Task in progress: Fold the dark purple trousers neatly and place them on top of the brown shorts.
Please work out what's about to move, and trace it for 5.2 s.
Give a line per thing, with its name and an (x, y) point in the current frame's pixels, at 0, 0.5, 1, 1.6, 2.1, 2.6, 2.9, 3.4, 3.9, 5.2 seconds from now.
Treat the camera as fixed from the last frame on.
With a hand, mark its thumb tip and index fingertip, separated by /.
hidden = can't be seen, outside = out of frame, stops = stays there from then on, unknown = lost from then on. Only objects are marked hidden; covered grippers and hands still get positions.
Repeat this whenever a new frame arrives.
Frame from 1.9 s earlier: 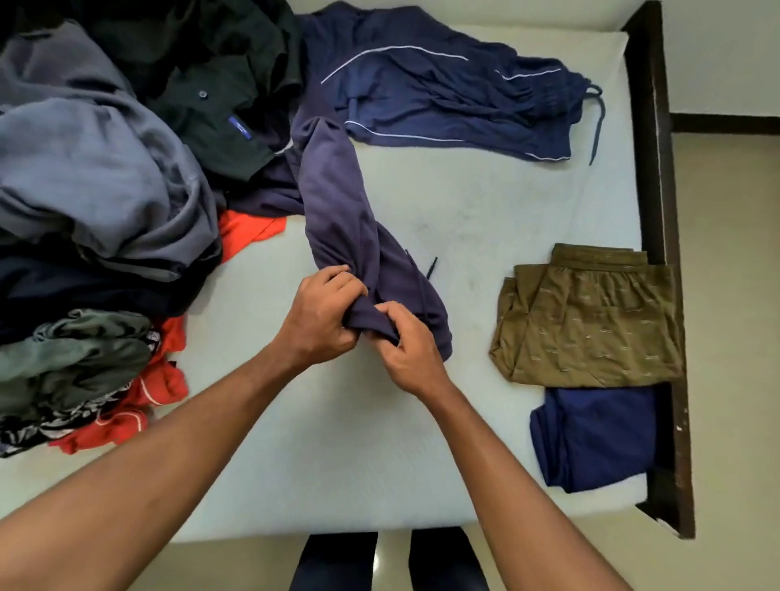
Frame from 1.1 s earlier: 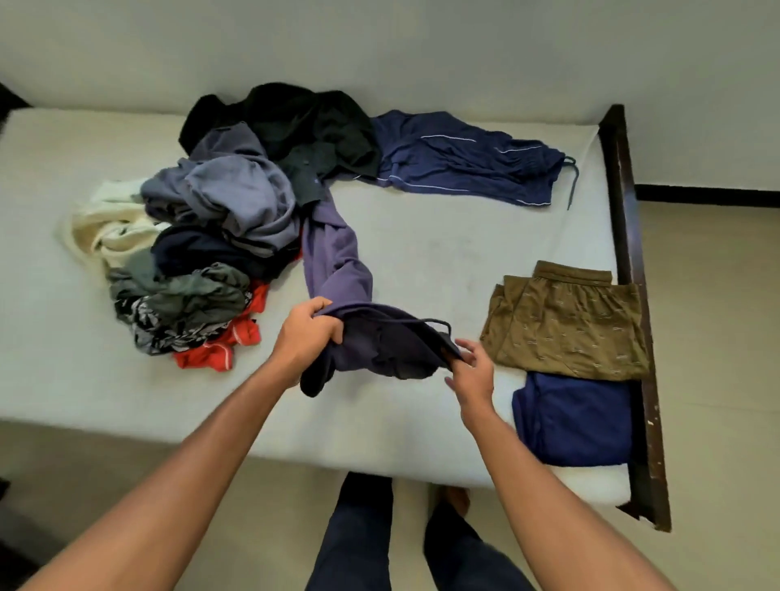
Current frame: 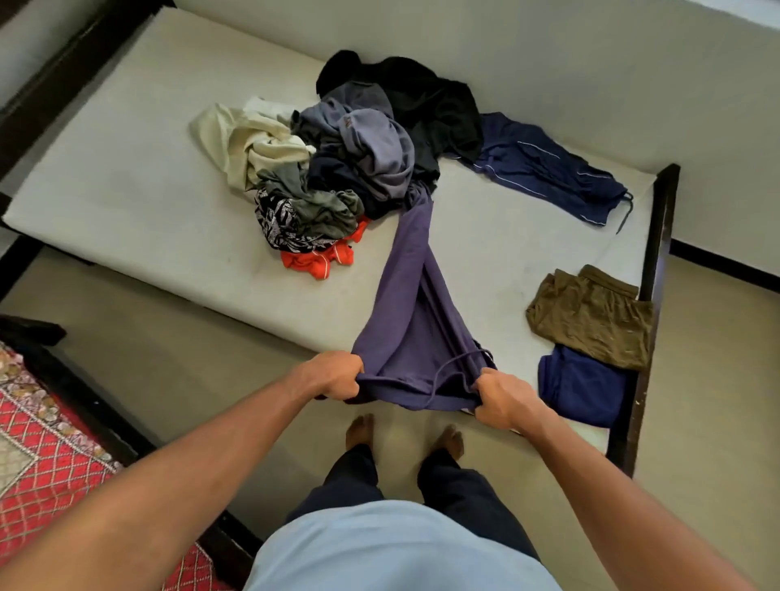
dark purple trousers: (412, 317) (441, 401) (459, 266) (434, 221) (425, 238) (494, 74) outside outside (533, 17) (532, 92)
left hand: (342, 384)/(345, 388) (351, 447)/(354, 444) (394, 201)/(392, 183) (368, 145)/(371, 142) (372, 170)/(378, 173) outside outside unknown
right hand: (481, 409)/(482, 397) (497, 470)/(496, 473) (582, 203)/(574, 186) (522, 175)/(529, 149) (511, 217)/(512, 222) outside outside unknown

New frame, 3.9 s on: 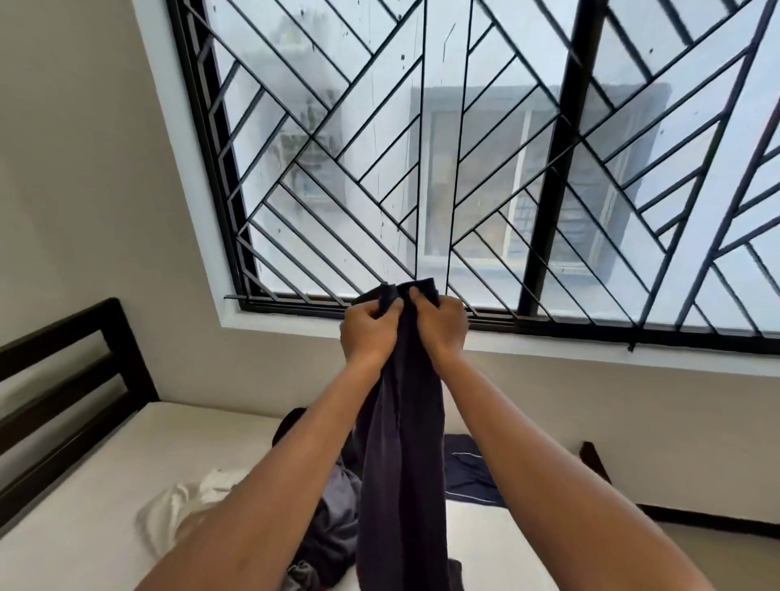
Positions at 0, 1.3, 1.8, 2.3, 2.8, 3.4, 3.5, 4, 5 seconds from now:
dark purple trousers: (405, 463) (428, 484) (427, 499) (419, 505) (419, 376) (464, 439) (473, 578) outside outside
left hand: (399, 297)/(403, 316) (419, 389)/(416, 393) (397, 416)/(389, 405) (385, 435)/(389, 428) (395, 247)/(393, 243) (406, 420)/(408, 407) (411, 568)/(412, 544) outside (404, 573)/(407, 567)
right hand: (415, 288)/(412, 317) (478, 382)/(472, 388) (476, 423)/(476, 418) (459, 450)/(458, 442) (471, 256)/(470, 250) (533, 432)/(524, 420) (539, 581)/(529, 566) outside (454, 573)/(452, 562)

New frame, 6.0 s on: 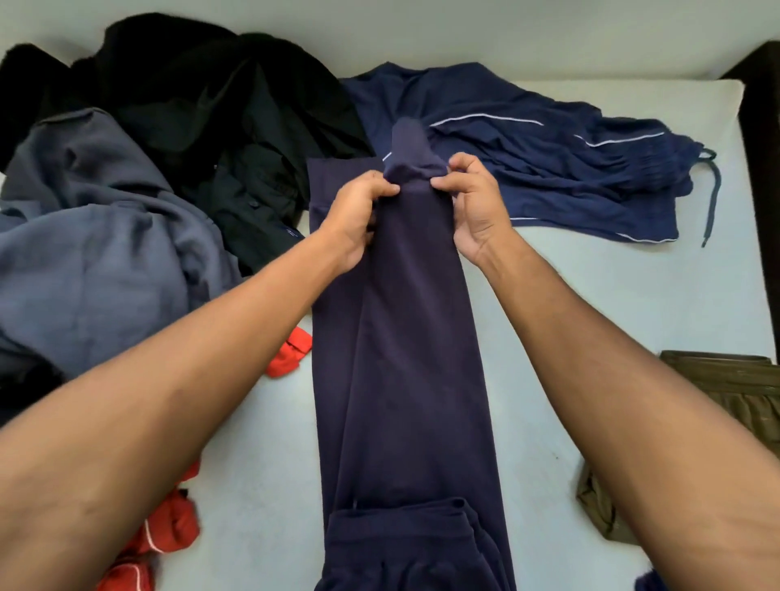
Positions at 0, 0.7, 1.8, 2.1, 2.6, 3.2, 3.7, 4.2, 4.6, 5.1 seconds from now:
dark purple trousers: (408, 390) (392, 386) (397, 452) (393, 442) (395, 446) (391, 438) (391, 461) (383, 447) (370, 329) (369, 305)
left hand: (400, 194)/(391, 197) (308, 167)/(301, 168) (359, 395)/(343, 392) (324, 406)/(320, 415) (328, 446)/(318, 451) (356, 562)/(328, 532) outside (311, 357)/(308, 349) (327, 273)/(299, 242) (326, 523)/(352, 451)
right hand: (428, 182)/(439, 163) (383, 167)/(366, 134) (385, 318)/(359, 299) (350, 307)/(322, 306) (359, 331)/(338, 299) (444, 524)/(458, 491) outside/(457, 584) (425, 334)/(426, 303) (420, 246)/(430, 214) (455, 516)/(423, 446)

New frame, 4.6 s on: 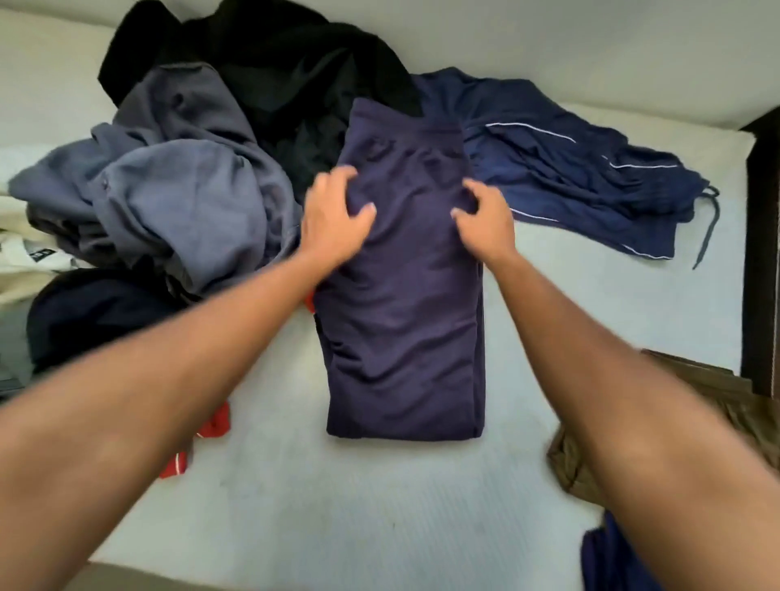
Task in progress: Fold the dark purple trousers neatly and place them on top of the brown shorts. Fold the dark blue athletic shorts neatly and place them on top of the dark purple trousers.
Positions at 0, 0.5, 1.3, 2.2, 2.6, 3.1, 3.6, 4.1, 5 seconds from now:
dark purple trousers: (402, 280) (399, 265) (402, 482) (405, 422) (406, 411) (486, 364) outside (690, 293) (702, 285)
dark blue athletic shorts with white piping: (567, 165) (567, 165) (567, 165) (567, 165) (567, 165) (567, 165) (567, 165) (567, 165) (527, 155)
left hand: (377, 227)/(356, 198) (335, 438)/(365, 384) (342, 525)/(354, 536) (368, 544)/(384, 464) (377, 484)/(393, 455) (471, 356)/(475, 340) outside (690, 353)/(672, 326) (508, 324)/(474, 239)
right hand: (454, 221)/(466, 196) (444, 449)/(426, 390) (485, 535)/(483, 536) (437, 548)/(430, 471) (440, 495)/(431, 460) (583, 400)/(562, 368) outside (752, 386)/(739, 350) (589, 200)/(584, 185)

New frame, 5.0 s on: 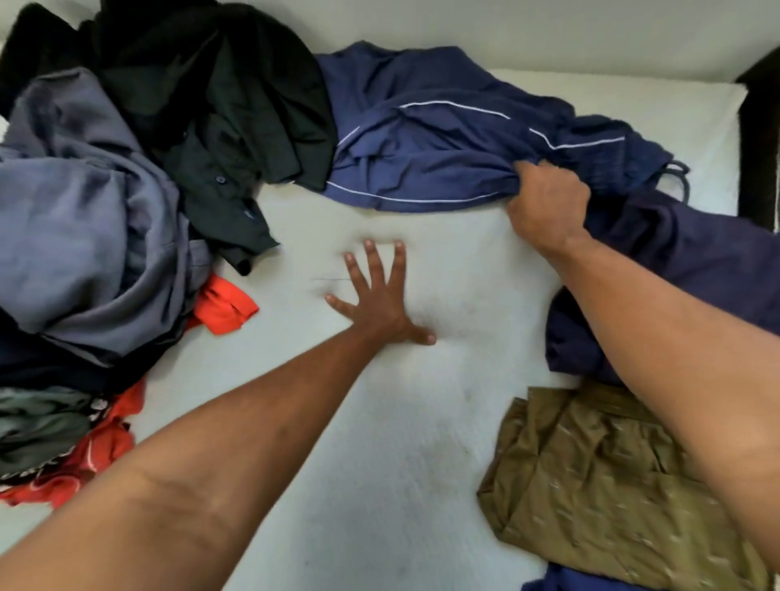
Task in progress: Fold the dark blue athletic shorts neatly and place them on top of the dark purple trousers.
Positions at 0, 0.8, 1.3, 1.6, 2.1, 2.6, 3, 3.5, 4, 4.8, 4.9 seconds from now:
dark blue athletic shorts with white piping: (469, 140) (280, 353) (258, 383) (254, 404) (231, 539) (330, 439) (286, 550) outside hidden hidden hidden
left hand: (438, 343)/(397, 245) (259, 472)/(269, 453) (353, 502)/(353, 438) (309, 467)/(305, 456) (346, 489)/(357, 442) (312, 502)/(296, 516) (226, 581)/outside outside outside unknown
right hand: (526, 192)/(523, 174) (265, 480)/(284, 441) (367, 483)/(364, 437) (341, 483)/(356, 456) (388, 466)/(394, 434) (496, 450)/(500, 422) (481, 530)/(477, 511) outside outside unknown

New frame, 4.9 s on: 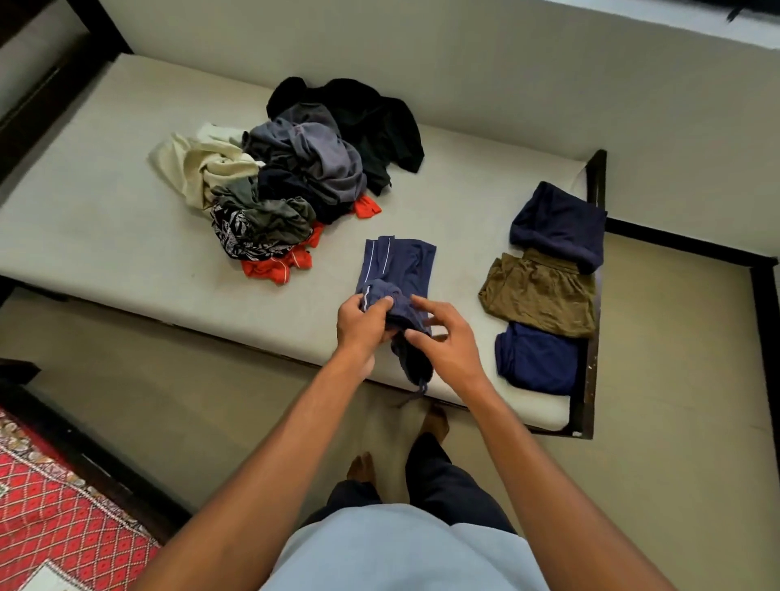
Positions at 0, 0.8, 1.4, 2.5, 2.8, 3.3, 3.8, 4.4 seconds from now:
dark blue athletic shorts with white piping: (400, 290) (433, 268) (417, 280) (466, 140) (417, 302) (420, 295) (416, 296) (415, 287)
left hand: (389, 301)/(388, 299) (420, 254)/(390, 225) (418, 173)/(394, 162) (431, 204)/(416, 196) (391, 362)/(387, 348) (401, 272)/(395, 265) (400, 341)/(398, 303) (384, 315)/(393, 318)
right hand: (408, 336)/(411, 303) (496, 249)/(480, 248) (532, 175)/(509, 181) (506, 198)/(499, 195) (459, 350)/(458, 359) (452, 258)/(454, 265) (433, 356)/(428, 331) (450, 328)/(447, 330)

